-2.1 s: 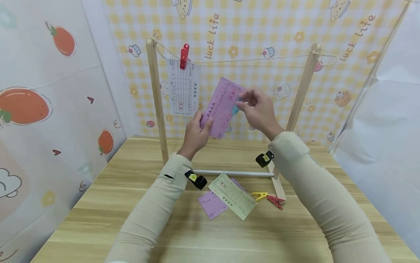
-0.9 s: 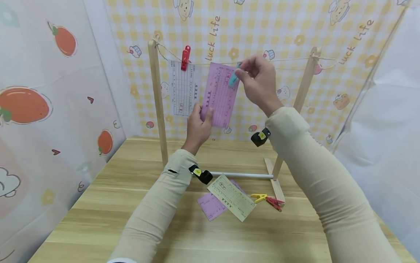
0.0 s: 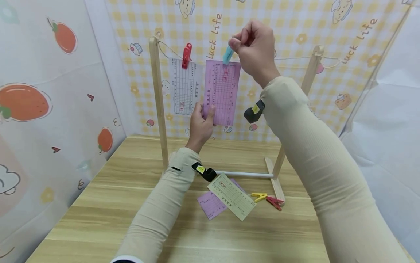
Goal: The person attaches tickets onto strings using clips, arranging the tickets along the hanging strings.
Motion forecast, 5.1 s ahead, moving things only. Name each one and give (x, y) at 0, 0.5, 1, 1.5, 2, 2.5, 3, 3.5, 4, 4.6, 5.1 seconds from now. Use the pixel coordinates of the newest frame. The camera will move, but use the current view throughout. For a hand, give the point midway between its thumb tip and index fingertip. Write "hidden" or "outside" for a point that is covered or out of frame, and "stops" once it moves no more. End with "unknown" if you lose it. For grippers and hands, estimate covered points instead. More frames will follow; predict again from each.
light blue clip: (228, 54) (224, 54) (222, 59) (221, 65) (221, 66) (221, 68) (221, 67) (222, 64) stops
left hand: (210, 105) (209, 107) (209, 107) (209, 107) (209, 107) (209, 108) (209, 109) (209, 111) (208, 111) (207, 121) (207, 135)
right hand: (235, 40) (228, 40) (224, 46) (224, 52) (224, 54) (220, 57) (221, 52) (235, 57) (247, 75) (257, 107) (260, 133)

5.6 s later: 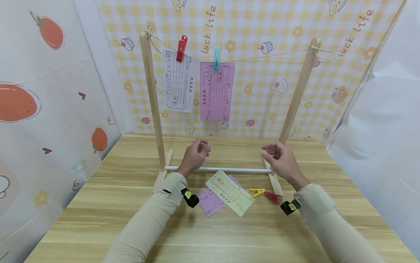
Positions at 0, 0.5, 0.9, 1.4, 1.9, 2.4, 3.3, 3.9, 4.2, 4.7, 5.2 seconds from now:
pale yellow paper ticket: (230, 193) (230, 193) (230, 193) (230, 193) (231, 192) (232, 193) (231, 192) (231, 191) (231, 189) (232, 187) (233, 182)
red clip: (273, 197) (273, 197) (273, 197) (273, 197) (273, 197) (269, 196) (270, 197) (272, 195) (273, 194) (274, 189) (275, 185)
left hand: (207, 145) (212, 158) (214, 165) (216, 172) (217, 177) (218, 182) (214, 182) (214, 174) (217, 172) (220, 168) (222, 162)
right hand: (261, 151) (263, 170) (265, 181) (267, 190) (266, 194) (268, 198) (271, 196) (271, 196) (272, 197) (270, 193) (271, 190)

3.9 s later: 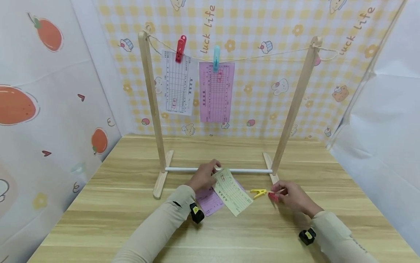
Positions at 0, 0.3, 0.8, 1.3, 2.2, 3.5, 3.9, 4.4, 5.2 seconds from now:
pale yellow paper ticket: (232, 192) (232, 190) (233, 188) (234, 184) (236, 170) (240, 157) (243, 156) (241, 151) (248, 144)
red clip: (274, 197) (275, 195) (275, 190) (276, 186) (279, 177) (278, 159) (279, 153) (278, 146) (281, 137)
left hand: (215, 175) (217, 172) (221, 169) (223, 162) (229, 157) (234, 145) (237, 139) (238, 137) (241, 123)
right hand: (272, 196) (273, 198) (271, 194) (272, 191) (275, 181) (276, 162) (276, 156) (277, 148) (279, 139)

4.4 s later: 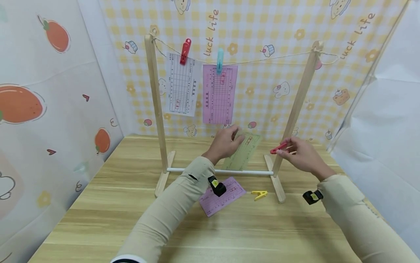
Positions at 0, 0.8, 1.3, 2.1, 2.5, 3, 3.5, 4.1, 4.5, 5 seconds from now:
pale yellow paper ticket: (243, 152) (250, 145) (254, 138) (256, 128) (259, 118) (261, 111) (262, 104) (262, 98) (262, 94) (261, 92)
red clip: (280, 148) (282, 139) (285, 133) (287, 120) (289, 115) (289, 102) (286, 90) (283, 73) (280, 63) (270, 54)
left hand: (240, 138) (243, 124) (244, 119) (246, 108) (250, 103) (251, 96) (251, 90) (251, 83) (251, 79) (248, 76)
right hand: (278, 150) (281, 140) (282, 131) (284, 115) (288, 102) (287, 93) (284, 79) (285, 59) (283, 50) (277, 41)

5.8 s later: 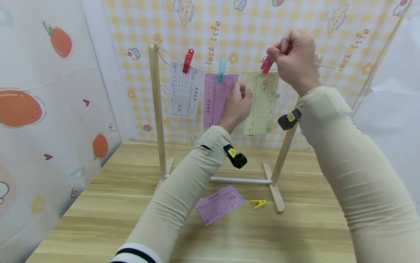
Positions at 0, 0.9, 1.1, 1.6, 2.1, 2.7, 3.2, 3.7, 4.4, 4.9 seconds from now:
pale yellow paper ticket: (261, 103) (257, 103) stops
red clip: (268, 63) (259, 67) (258, 69) (257, 71) stops
left hand: (248, 89) (244, 87) (244, 87) (241, 87) (241, 87) (242, 88) (240, 88) (241, 89) stops
right hand: (273, 50) (262, 55) (261, 57) (260, 58) (259, 59) (257, 61) (253, 60) (253, 61) (264, 59) (275, 66)

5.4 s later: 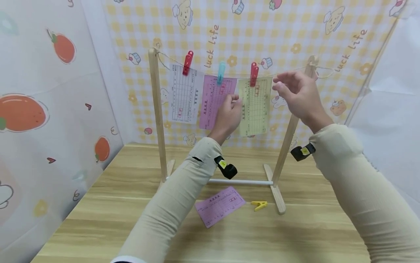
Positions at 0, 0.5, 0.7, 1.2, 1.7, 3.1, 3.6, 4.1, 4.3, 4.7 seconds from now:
left hand: (239, 96) (234, 101) (234, 101) (227, 111) (222, 123) (222, 164) (223, 173) (223, 189) (221, 196) (219, 203)
right hand: (275, 80) (274, 91) (276, 96) (278, 111) (275, 122) (266, 157) (263, 166) (258, 185) (257, 191) (256, 197)

